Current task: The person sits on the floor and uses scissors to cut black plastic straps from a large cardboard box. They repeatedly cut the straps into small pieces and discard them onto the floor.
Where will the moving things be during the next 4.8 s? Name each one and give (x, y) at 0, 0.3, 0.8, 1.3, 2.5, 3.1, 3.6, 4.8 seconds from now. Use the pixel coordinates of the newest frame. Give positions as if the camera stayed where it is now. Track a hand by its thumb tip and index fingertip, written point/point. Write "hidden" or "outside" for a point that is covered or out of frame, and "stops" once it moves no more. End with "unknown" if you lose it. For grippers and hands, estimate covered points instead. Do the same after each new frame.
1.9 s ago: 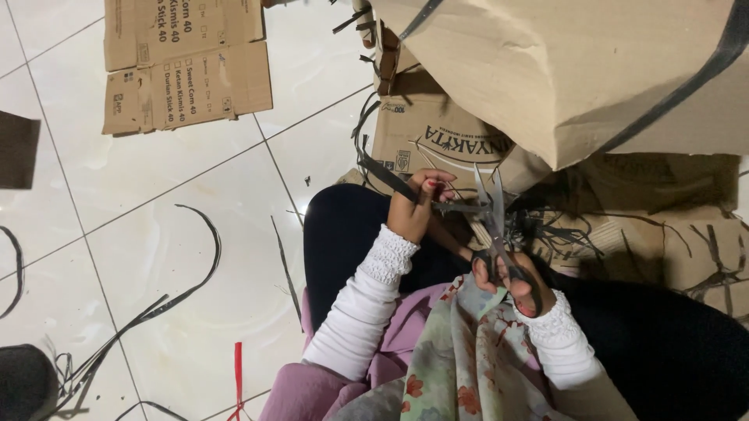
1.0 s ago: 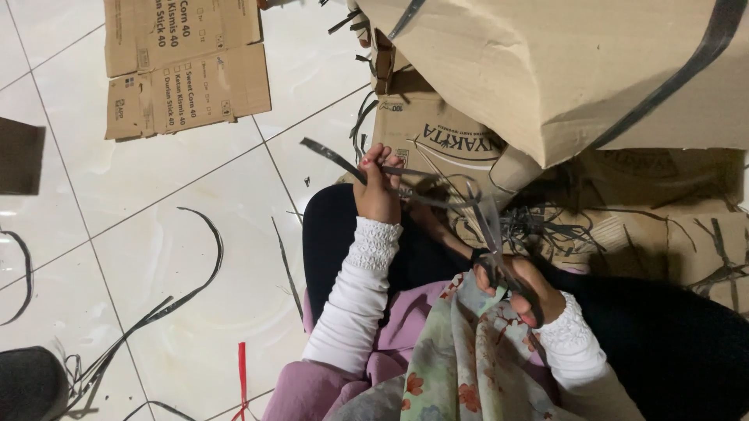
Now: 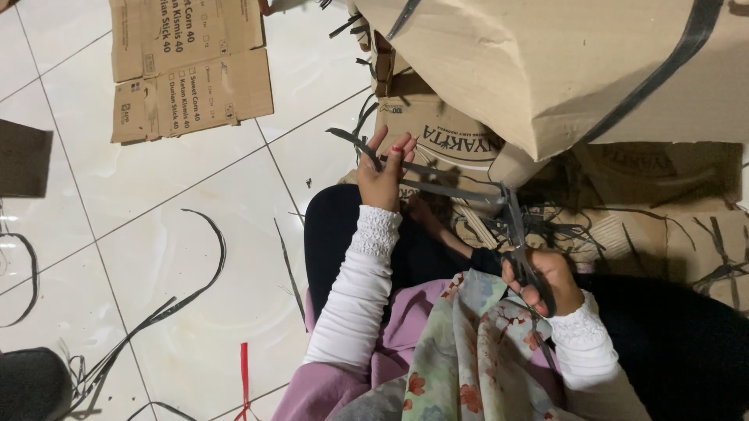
metal scissors with dark handles: (520, 249) (524, 248) (521, 251) (489, 246) (481, 243) (562, 274) (553, 221) (563, 195)
black plastic strap: (419, 186) (418, 183) (420, 183) (475, 186) (432, 193) (447, 181) (483, 233) (478, 219)
thin black plastic strap piece: hidden hidden hidden hidden hidden (415, 180) (460, 212) (346, 153)
left hand: (396, 148)/(382, 128) (376, 146)/(379, 131) (371, 147)/(383, 134) (433, 182)/(484, 180) (474, 185)/(473, 181) (459, 188)/(460, 191) (490, 264)/(488, 253) (489, 200)/(491, 196)
right hand: (525, 305)/(507, 284) (546, 302)/(501, 283) (544, 304)/(501, 286) (495, 293)/(499, 287) (464, 282)/(486, 277) (569, 313)/(566, 300) (544, 240)/(554, 203) (472, 219)/(467, 222)

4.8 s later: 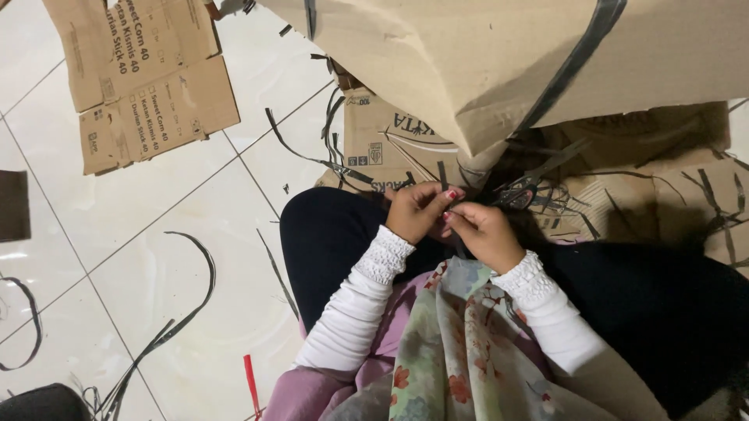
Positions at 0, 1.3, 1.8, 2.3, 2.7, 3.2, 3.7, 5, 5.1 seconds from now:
left hand: (460, 192)/(462, 188) (447, 210)/(454, 207) (450, 226)/(455, 220) (452, 221)/(456, 217) (447, 219)/(451, 211) (454, 207)/(458, 200) (450, 206)/(448, 201) (451, 197)/(450, 195) (444, 194)/(444, 194)
right hand: (446, 214)/(442, 216) (442, 224)/(435, 227) (443, 233)/(434, 236) (447, 227)/(438, 230) (451, 224)/(440, 228) (467, 204)/(470, 201) (451, 213)/(461, 202) (454, 209)/(467, 191) (457, 208)/(467, 193)

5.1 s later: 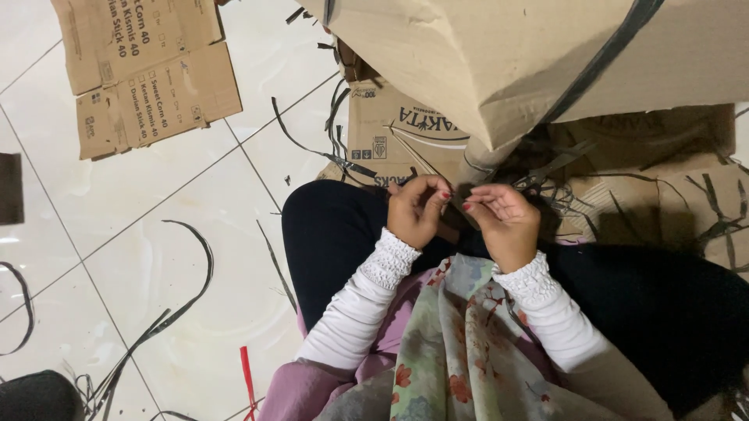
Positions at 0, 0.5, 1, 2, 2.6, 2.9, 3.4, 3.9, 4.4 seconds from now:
black plastic strap: (458, 202) (460, 197) (451, 202) (447, 216) (454, 213) (459, 221) stops
left hand: (452, 189)/(452, 189) (467, 200)/(463, 193) (452, 191)/(449, 185) (457, 199)/(457, 196) (458, 204)/(452, 188) (467, 216)/(464, 203) (467, 218)/(465, 207) (468, 219)/(466, 209) (471, 222)/(470, 211)
right hand: (463, 204)/(475, 189) (465, 201)/(472, 194) (455, 214)/(453, 207) (440, 250)/(432, 255) (464, 212)/(462, 198) (473, 200)/(470, 191) (477, 200)/(473, 194) (476, 201)/(471, 195) (469, 206)/(466, 194)

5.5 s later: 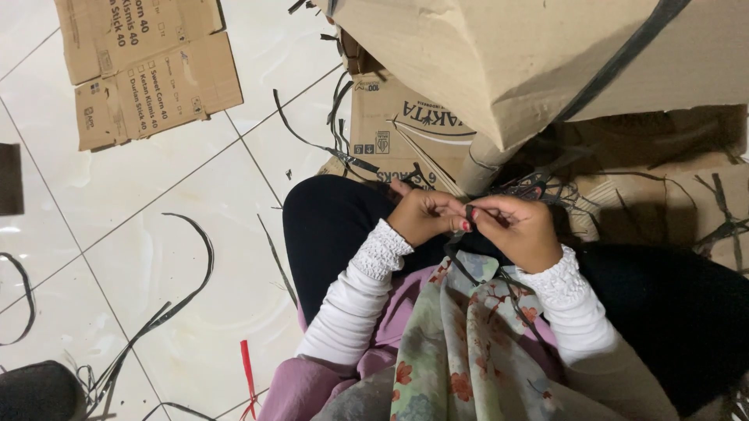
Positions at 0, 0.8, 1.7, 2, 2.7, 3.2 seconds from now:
black plastic strap: (467, 219) (464, 215) (466, 215) (466, 212) (464, 220) (420, 209)
left hand: (476, 227)/(477, 216) (470, 205)/(466, 192) (473, 210)/(468, 200) (459, 189)/(455, 182) (448, 186)/(461, 190) (388, 159)/(377, 157)
right hand: (475, 213)/(470, 203) (479, 202)/(481, 200) (480, 203)/(479, 199) (489, 199)/(489, 195) (514, 181)/(512, 180) (462, 246)/(465, 258)

